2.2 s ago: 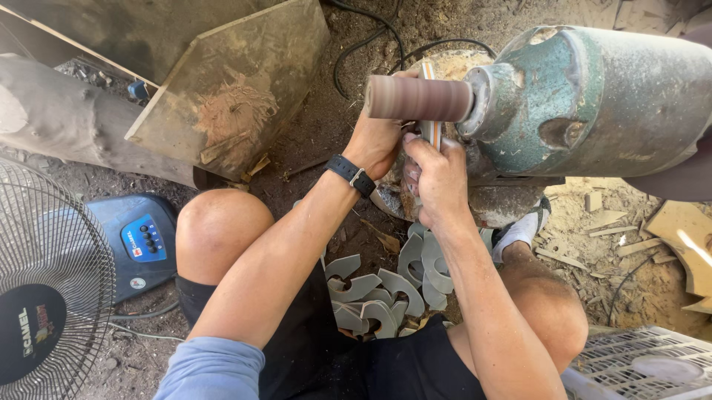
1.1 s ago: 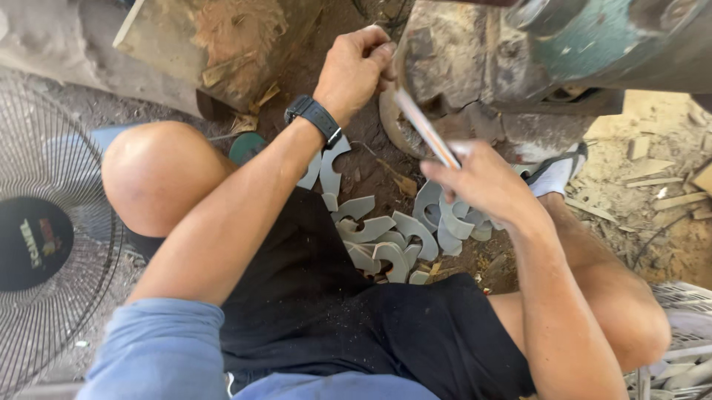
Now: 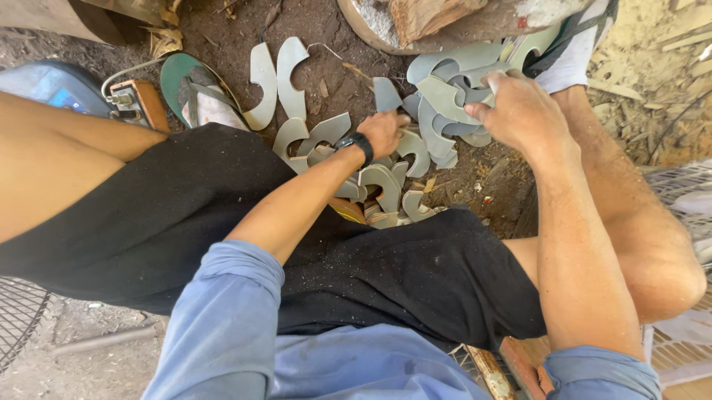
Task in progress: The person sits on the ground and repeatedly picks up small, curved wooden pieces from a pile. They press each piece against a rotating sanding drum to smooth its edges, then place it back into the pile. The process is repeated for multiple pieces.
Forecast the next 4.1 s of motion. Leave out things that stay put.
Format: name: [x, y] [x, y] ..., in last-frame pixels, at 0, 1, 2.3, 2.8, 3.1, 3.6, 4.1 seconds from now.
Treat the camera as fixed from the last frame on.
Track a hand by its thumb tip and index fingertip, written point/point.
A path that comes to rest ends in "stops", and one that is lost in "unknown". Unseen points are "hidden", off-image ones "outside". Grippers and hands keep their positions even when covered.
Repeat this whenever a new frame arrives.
grey curved piece with orange edge stripe: [485, 84] [453, 95] [433, 77] stops
grey curved piece with orange edge stripe: [416, 150] [403, 193] hidden hidden hidden hidden hidden
left hand: [397, 130]/[406, 121] [392, 208]/[397, 204] outside outside outside outside outside
right hand: [468, 112]/[492, 89] [456, 108]/[473, 82] outside outside outside outside outside

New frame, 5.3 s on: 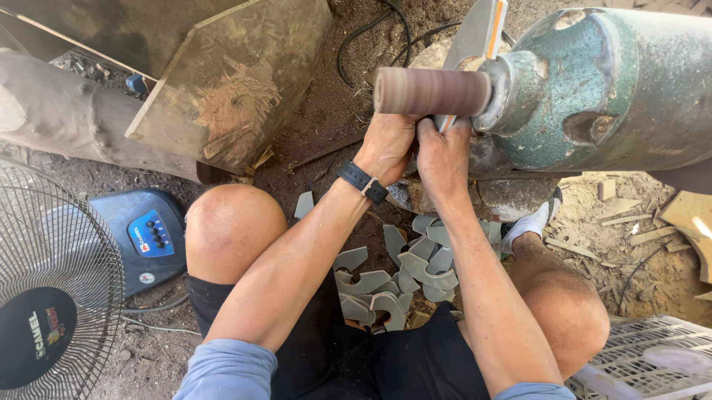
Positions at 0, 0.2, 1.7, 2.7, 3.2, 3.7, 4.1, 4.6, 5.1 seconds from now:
grey curved piece with orange edge stripe: [472, 58] [465, 54] [442, 108] [446, 132] [450, 111] [445, 140] [429, 166] [406, 184] [414, 133]
left hand: [431, 100]/[433, 96] [430, 107]/[435, 99] [424, 97]/[432, 87] [427, 113]/[437, 100] [436, 99]/[439, 88] [429, 120]/[443, 110] [416, 145]/[428, 142] [399, 170]/[406, 158] [367, 123]/[365, 110]
right hand: [424, 121]/[416, 121] [427, 127]/[421, 119] [428, 147]/[445, 149] [434, 160]/[452, 165] [435, 153]/[449, 155] [432, 170]/[449, 177] [427, 198]/[442, 201] [445, 180]/[441, 163] [455, 174]/[449, 160]

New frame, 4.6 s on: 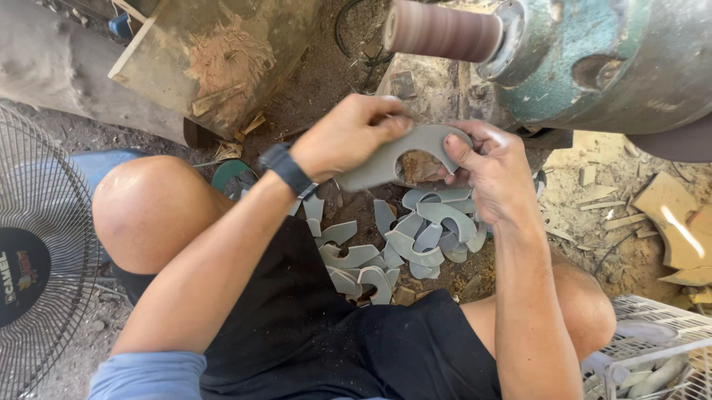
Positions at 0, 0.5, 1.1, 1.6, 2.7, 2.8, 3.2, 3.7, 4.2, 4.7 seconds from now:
grey curved piece with orange edge stripe: [409, 144] [423, 89] [436, 93] [443, 74] [428, 105] [422, 115] [419, 218] [441, 226] hidden hidden
grey curved piece with orange edge stripe: [350, 258] [350, 258] [350, 258] [350, 258] [350, 258] [350, 258] [350, 258] [355, 253] [392, 218] [414, 145]
left hand: [405, 127]/[411, 118] [380, 72]/[378, 60] [418, 64]/[426, 54] [427, 47]/[427, 37] [411, 59]/[413, 49] [405, 70]/[405, 66] [346, 182]/[350, 176] [363, 252]/[367, 243] [381, 179]/[383, 170] [384, 137]/[398, 103]
right hand: [448, 140]/[444, 127] [459, 133]/[452, 124] [415, 112]/[416, 123] [420, 84]/[424, 101] [424, 123]/[415, 116] [424, 133]/[411, 122] [436, 223]/[442, 217] [449, 219]/[450, 208] [407, 219]/[392, 170] [417, 156]/[406, 132]

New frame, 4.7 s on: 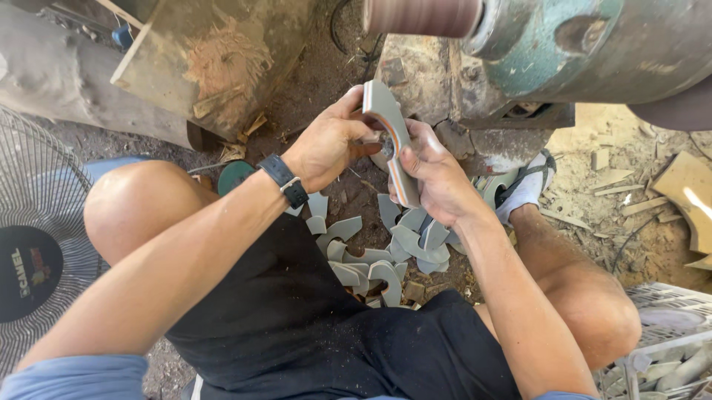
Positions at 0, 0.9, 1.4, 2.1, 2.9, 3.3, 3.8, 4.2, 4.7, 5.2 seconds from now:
grey curved piece with orange edge stripe: [394, 133] outside outside outside outside outside outside outside outside outside
left hand: [372, 131]/[385, 96] [402, 47]/[418, 43] [415, 38]/[419, 33] [418, 22]/[427, 10] [418, 29]/[423, 20] [416, 49]/[423, 47] [414, 59]/[428, 50] [420, 35]/[424, 30] [415, 39]/[422, 33] [417, 46]/[427, 32]
right hand: [406, 146]/[396, 125] [393, 92]/[395, 91] [407, 62]/[409, 73] [410, 56]/[405, 65] [412, 61]/[404, 64] [409, 73]/[410, 77] [410, 93]/[417, 98] [414, 71]/[412, 79] [411, 75]/[412, 89] [410, 81]/[418, 82]

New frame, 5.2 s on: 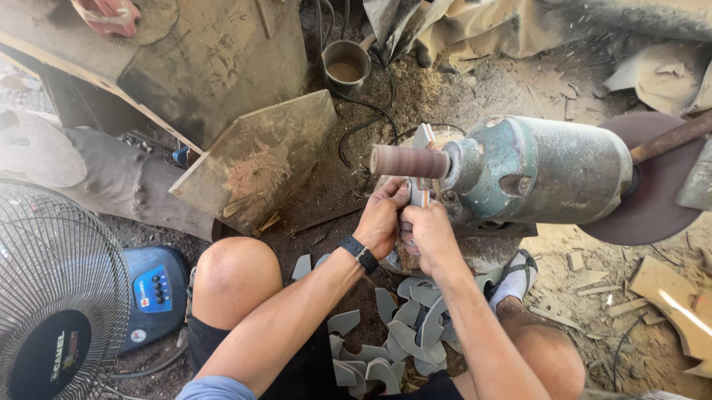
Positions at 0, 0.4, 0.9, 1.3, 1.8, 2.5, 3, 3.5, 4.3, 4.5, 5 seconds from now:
grey curved piece with orange edge stripe: [421, 164] [416, 191] [417, 203] [416, 203] [421, 182] [423, 208] [424, 192] [401, 225] [404, 215] [405, 217] [418, 200]
left hand: [408, 187]/[415, 178] [402, 176]/[408, 170] [403, 191]/[410, 180] [403, 192]/[412, 185] [412, 171]/[418, 167] [407, 194]/[415, 187] [415, 183]/[420, 178] [393, 212]/[399, 207] [368, 206]/[371, 190] [377, 187]/[378, 175] [404, 179]/[413, 178]
right hand: [403, 214]/[409, 216] [412, 206]/[429, 206] [411, 215]/[427, 223] [411, 216]/[427, 224] [414, 205]/[427, 210] [418, 215]/[434, 223] [417, 215]/[431, 222] [415, 239]/[428, 257] [437, 237]/[433, 224] [413, 238]/[404, 235] [402, 213]/[402, 222]

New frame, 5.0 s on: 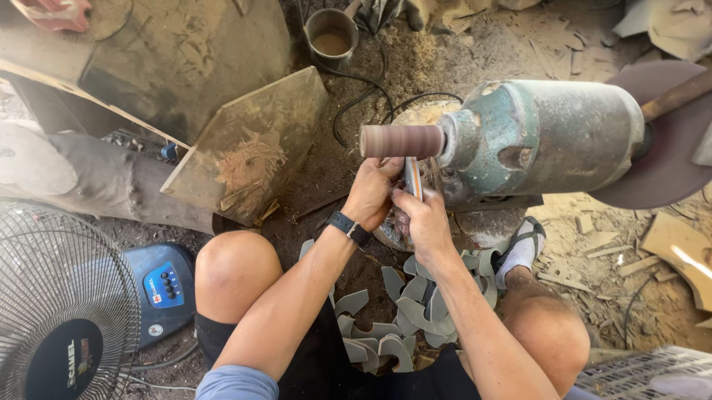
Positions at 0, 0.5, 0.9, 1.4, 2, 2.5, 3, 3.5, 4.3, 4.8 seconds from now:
grey curved piece with orange edge stripe: [413, 178] [412, 163] [410, 162] [407, 172] [426, 296] [438, 292] stops
grey curved piece with orange edge stripe: [313, 267] [313, 267] [313, 267] [313, 267] [313, 267] [328, 253] [343, 243] [343, 228] [372, 111] [372, 107]
left hand: [398, 155]/[407, 153] [403, 152]/[402, 148] [401, 147]/[401, 147] [399, 151]/[399, 148] [336, 262]/[341, 253] [327, 265]/[329, 243] [355, 212]/[350, 198] [383, 162]/[388, 150] [393, 146]/[397, 140] [395, 142]/[402, 133]
right hand: [397, 192]/[398, 202] [396, 181]/[399, 192] [396, 181]/[400, 191] [393, 189]/[392, 193] [438, 313]/[444, 304] [433, 300]/[440, 277] [382, 280]/[398, 245] [391, 210]/[382, 210] [391, 169]/[388, 176] [393, 166]/[387, 165]

